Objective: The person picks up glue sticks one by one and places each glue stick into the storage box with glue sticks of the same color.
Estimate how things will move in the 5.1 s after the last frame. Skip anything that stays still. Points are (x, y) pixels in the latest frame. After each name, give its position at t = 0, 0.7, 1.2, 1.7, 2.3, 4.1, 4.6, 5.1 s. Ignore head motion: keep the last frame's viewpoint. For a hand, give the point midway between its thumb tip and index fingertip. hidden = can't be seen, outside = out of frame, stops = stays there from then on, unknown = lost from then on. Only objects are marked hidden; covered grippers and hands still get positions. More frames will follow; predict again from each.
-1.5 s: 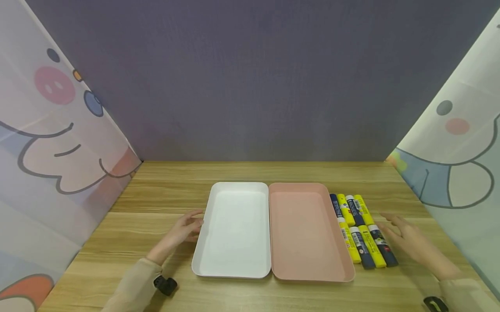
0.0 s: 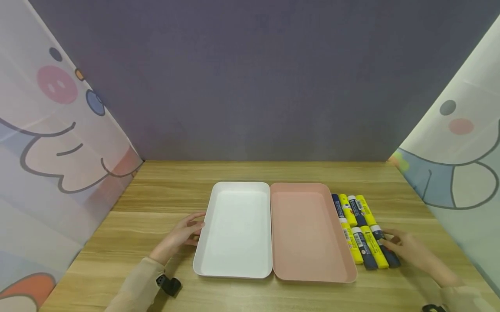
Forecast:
navy glue stick: (385, 246) (386, 247) (388, 247) (385, 238) (366, 223) hidden hidden (259, 218)
right hand: (387, 239) (387, 243) (391, 244) (388, 233) (369, 218) unknown

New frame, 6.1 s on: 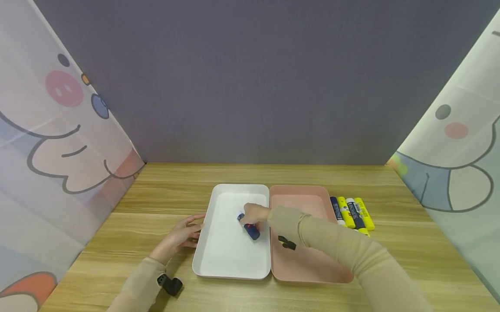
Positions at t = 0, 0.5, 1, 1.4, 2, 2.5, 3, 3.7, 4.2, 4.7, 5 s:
right hand: (243, 224) (243, 220) (255, 212) (273, 208) (307, 199) (338, 192) (357, 195) (368, 205) (371, 209) (372, 212) (371, 213)

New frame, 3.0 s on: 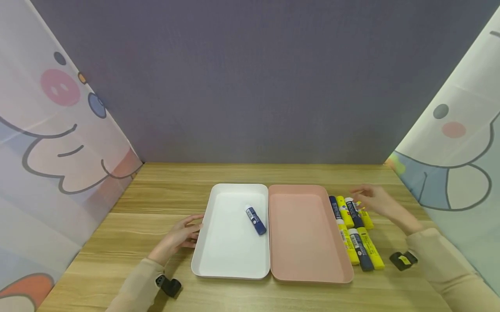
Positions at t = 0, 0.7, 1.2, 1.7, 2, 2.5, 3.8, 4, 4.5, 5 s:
yellow glue stick: (365, 216) (365, 216) (365, 216) (362, 212) (363, 212) (362, 212) (366, 208) (365, 205) (359, 199) (345, 192)
right hand: (356, 195) (367, 205) (370, 208) (371, 211) (370, 212) (368, 212) (372, 208) (372, 206) (364, 199) (349, 192)

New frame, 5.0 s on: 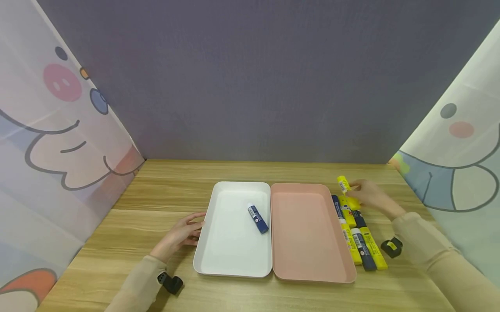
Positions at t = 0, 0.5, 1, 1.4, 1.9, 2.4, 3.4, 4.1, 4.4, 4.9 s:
yellow glue stick: (348, 192) (329, 192) (314, 197) (303, 201) (296, 205) (294, 206) (279, 211) stops
right hand: (352, 192) (331, 190) (315, 195) (303, 201) (297, 207) (297, 211) (307, 197) (333, 190) (344, 193) (357, 198)

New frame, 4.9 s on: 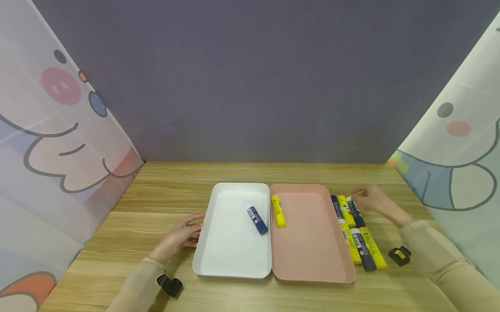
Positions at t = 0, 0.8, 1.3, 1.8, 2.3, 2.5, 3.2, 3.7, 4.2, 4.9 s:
navy glue stick: (355, 211) (355, 211) (355, 211) (354, 212) (355, 212) (355, 212) (357, 205) (347, 198) (321, 198) (286, 203)
right hand: (356, 198) (363, 206) (364, 212) (361, 213) (360, 214) (360, 214) (362, 203) (352, 195) (323, 195) (284, 200)

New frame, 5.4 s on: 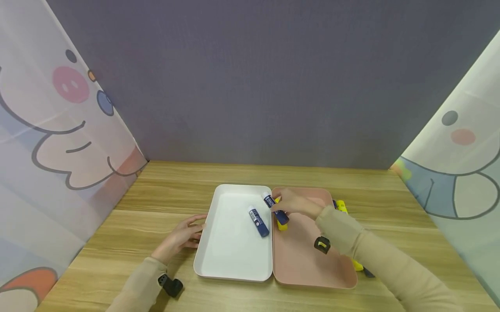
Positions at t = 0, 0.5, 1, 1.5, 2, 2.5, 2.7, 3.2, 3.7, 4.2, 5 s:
navy glue stick: (276, 209) (266, 213) (257, 220) (250, 227) stops
right hand: (271, 209) (262, 213) (252, 221) (245, 228) (243, 232) (241, 229) (240, 228) (242, 225) (259, 218) (281, 208) (322, 204)

